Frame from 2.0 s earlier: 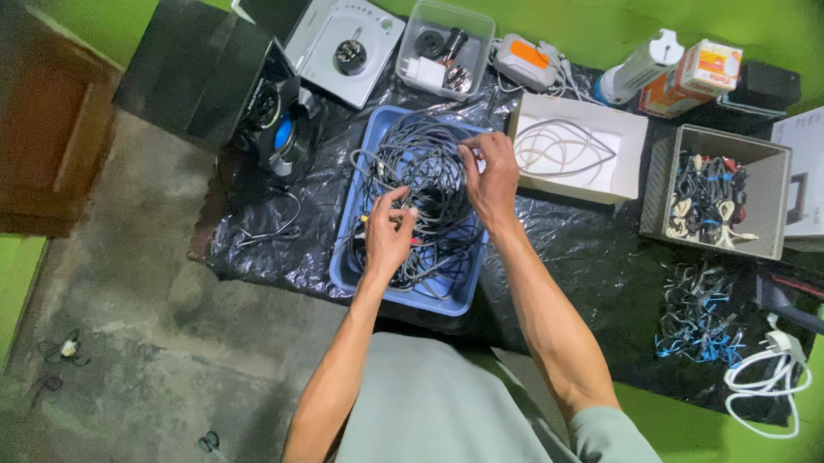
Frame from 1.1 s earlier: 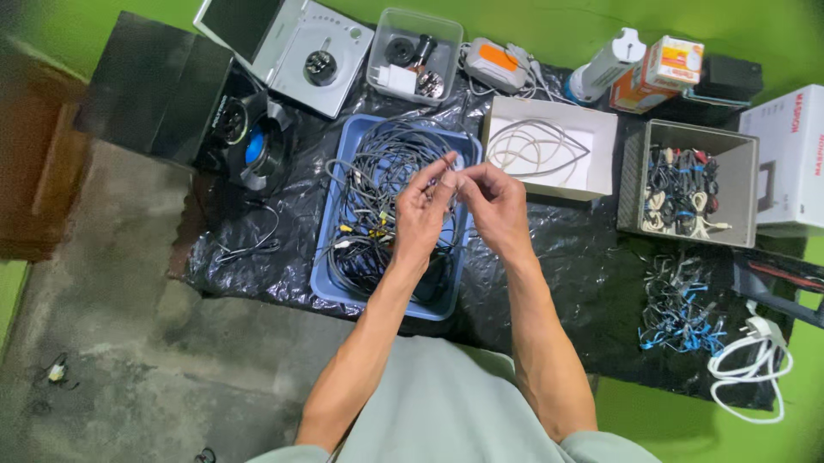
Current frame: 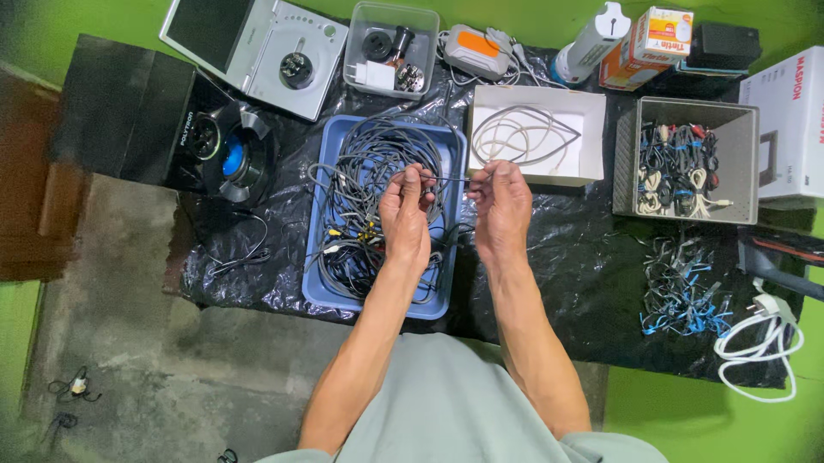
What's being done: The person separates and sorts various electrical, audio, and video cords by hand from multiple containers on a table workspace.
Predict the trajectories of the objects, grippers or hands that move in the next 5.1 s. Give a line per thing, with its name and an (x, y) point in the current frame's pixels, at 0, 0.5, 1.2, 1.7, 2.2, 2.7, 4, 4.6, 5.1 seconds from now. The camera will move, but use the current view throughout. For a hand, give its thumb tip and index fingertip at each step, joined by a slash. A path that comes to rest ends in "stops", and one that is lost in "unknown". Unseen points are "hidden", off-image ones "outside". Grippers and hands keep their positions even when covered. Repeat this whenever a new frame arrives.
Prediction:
thin black cable: (453, 180) (454, 178) (456, 179) (463, 180) (476, 188) (472, 189) (441, 169) (425, 188) (477, 161)
left hand: (410, 171)/(420, 171) (391, 174)/(400, 173) (379, 174)/(396, 179) (418, 171)/(428, 173) (420, 182)/(436, 190) (384, 170)/(400, 178) (437, 165)/(440, 160) (415, 142)/(418, 137) (437, 139)/(433, 132)
right hand: (503, 166)/(489, 172) (529, 164)/(514, 169) (537, 166)/(524, 168) (519, 171)/(494, 175) (559, 164)/(537, 173) (566, 166)/(552, 175) (442, 177)/(441, 190) (448, 185)/(422, 196) (520, 174)/(509, 179)

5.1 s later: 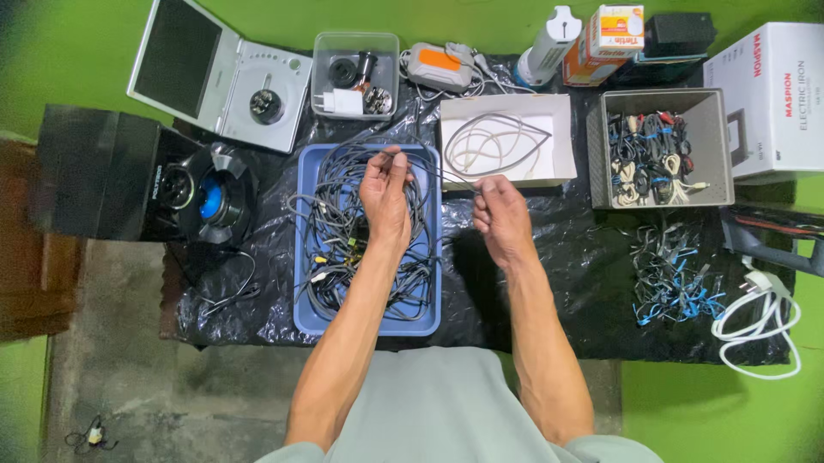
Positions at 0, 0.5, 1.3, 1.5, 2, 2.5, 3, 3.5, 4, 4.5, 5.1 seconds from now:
thin black cable: (444, 174) (503, 149) (506, 121) (510, 121) (489, 122) stops
thin black cable with plug: hidden hidden hidden hidden hidden hidden (338, 193) (359, 203) (373, 215) (399, 209) (427, 216)
left hand: (401, 157)/(397, 150) (454, 148)/(446, 144) (463, 129)/(463, 124) (467, 130)/(470, 122) (316, 195)/(310, 181) (333, 222)/(325, 205) (331, 220)/(304, 194) (339, 216)/(347, 209) (376, 218)/(388, 226) (383, 233)/(396, 244) (421, 234)/(423, 258)
right hand: (486, 182)/(477, 187) (564, 144)/(556, 143) (550, 123)/(554, 117) (552, 128)/(557, 120) (399, 184)/(399, 175) (360, 188)/(369, 174) (356, 188)/(359, 188) (388, 178)/(380, 181) (384, 199)/(381, 204) (428, 179)/(424, 193) (455, 173)/(429, 180)

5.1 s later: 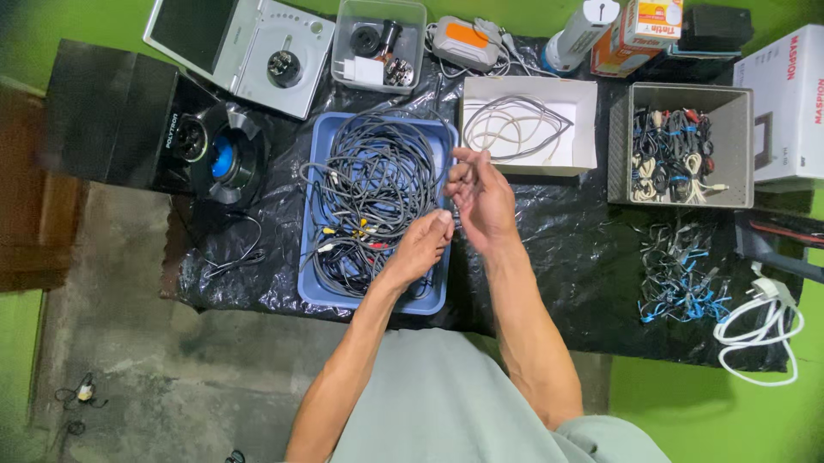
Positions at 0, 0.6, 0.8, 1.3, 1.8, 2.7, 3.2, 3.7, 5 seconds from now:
thin black cable with plug: (456, 195) (488, 194) (496, 189) (520, 131) (527, 113) (521, 107) (520, 100) (499, 102) (499, 102)
left hand: (445, 215)/(445, 239) (480, 204)/(468, 225) (488, 195)/(481, 220) (492, 146)/(493, 131) (484, 122)/(486, 114) (486, 105)/(494, 101) (483, 101)/(491, 89) (335, 146)/(336, 126) (370, 239)/(367, 230)
right hand: (487, 153)/(460, 159) (523, 144)/(509, 168) (532, 140)/(518, 160) (567, 115)/(545, 115) (564, 115)/(563, 105) (548, 116)/(550, 107) (548, 113)/(552, 105) (453, 153)/(449, 146) (417, 184)/(414, 192)

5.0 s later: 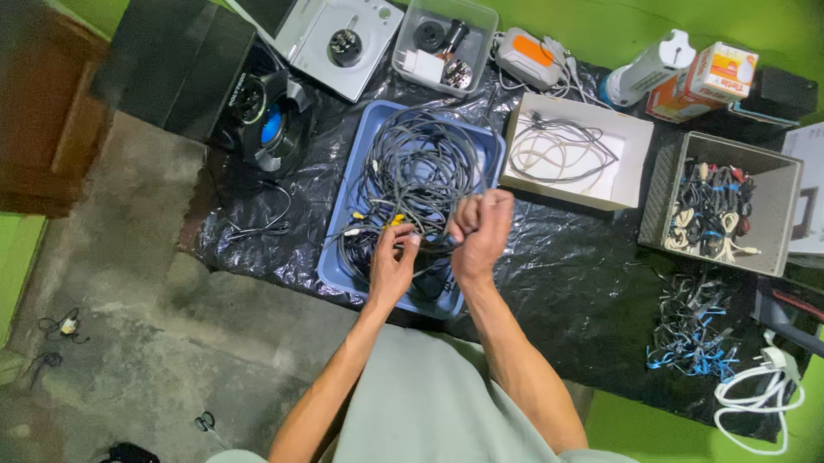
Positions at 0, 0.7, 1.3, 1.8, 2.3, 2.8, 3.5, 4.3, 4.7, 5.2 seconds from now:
thick gray cable: (440, 238) (496, 146) (447, 143) (449, 162) (467, 193) (464, 194) (453, 207) (446, 208) (453, 205) (456, 198)
left hand: (416, 237)/(413, 227) (417, 204)/(438, 208) (389, 125)/(422, 107) (446, 153)/(472, 156) (456, 159)/(504, 145) (456, 153)/(509, 133) (398, 104)/(418, 162) (358, 103)/(375, 155) (343, 109)/(367, 154) (342, 111)/(367, 154)
right hand: (487, 193)/(481, 201) (552, 196)/(531, 204) (503, 204)/(479, 198) (478, 217)/(452, 214) (472, 224)/(443, 217) (460, 227)/(432, 247) (466, 225)/(452, 247) (477, 225)/(470, 247) (502, 220)/(485, 244) (513, 211)/(500, 235)

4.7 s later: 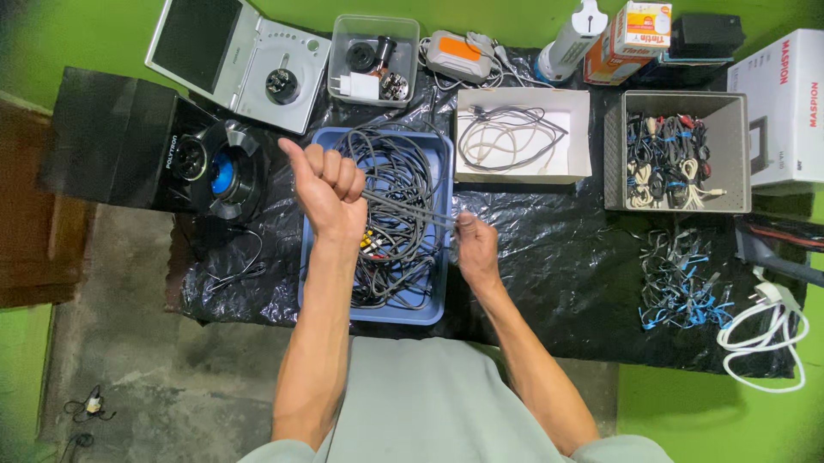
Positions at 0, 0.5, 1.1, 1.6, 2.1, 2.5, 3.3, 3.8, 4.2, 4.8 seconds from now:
thick gray cable: (409, 210) (410, 202) (431, 188) (443, 186) (404, 172) (407, 153) (463, 129) (480, 125) (519, 128) (539, 125)
left hand: (276, 143)/(311, 180) (278, 145)/(313, 179) (310, 171)/(347, 200) (314, 162)/(344, 199) (320, 104)/(347, 148) (305, 103)/(341, 137) (443, 133)/(426, 133) (419, 126)/(433, 106) (462, 139)/(478, 120) (495, 140)/(499, 133)
right hand: (464, 214)/(455, 239) (470, 203)/(465, 228) (496, 176)/(499, 209) (509, 151)/(506, 176) (402, 183)/(424, 183) (418, 171)/(446, 169) (481, 141)/(500, 137) (522, 138)/(541, 136) (556, 140)/(566, 133) (561, 139)/(572, 144)

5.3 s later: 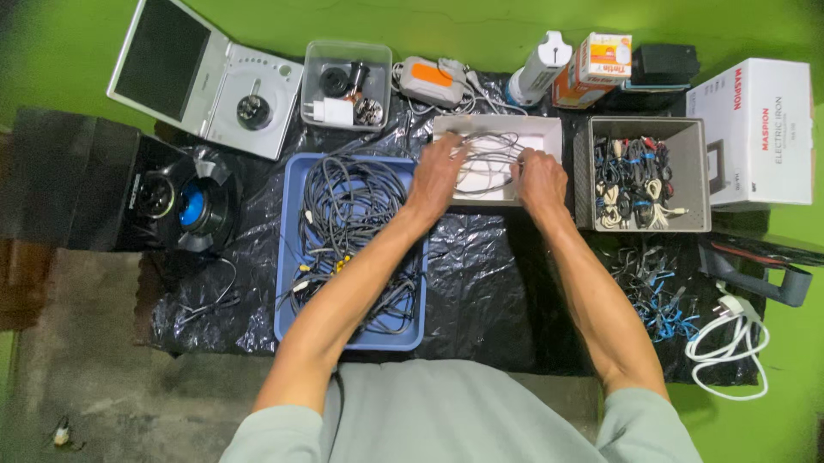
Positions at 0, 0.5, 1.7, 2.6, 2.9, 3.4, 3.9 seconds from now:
thick gray cable: (492, 152) (485, 149) (486, 157) (470, 170) stops
left hand: (454, 163)/(468, 141) (432, 153)/(435, 149) (464, 197)/(467, 173) (326, 216)/(322, 195) (335, 233)/(332, 213) (325, 247)/(314, 226) (340, 246)/(330, 227)
right hand: (514, 166)/(524, 164) (529, 157)/(532, 157) (512, 175)/(517, 142) (474, 188)/(471, 182) (392, 215)/(401, 210) (392, 199)/(398, 207) (414, 185)/(417, 195)

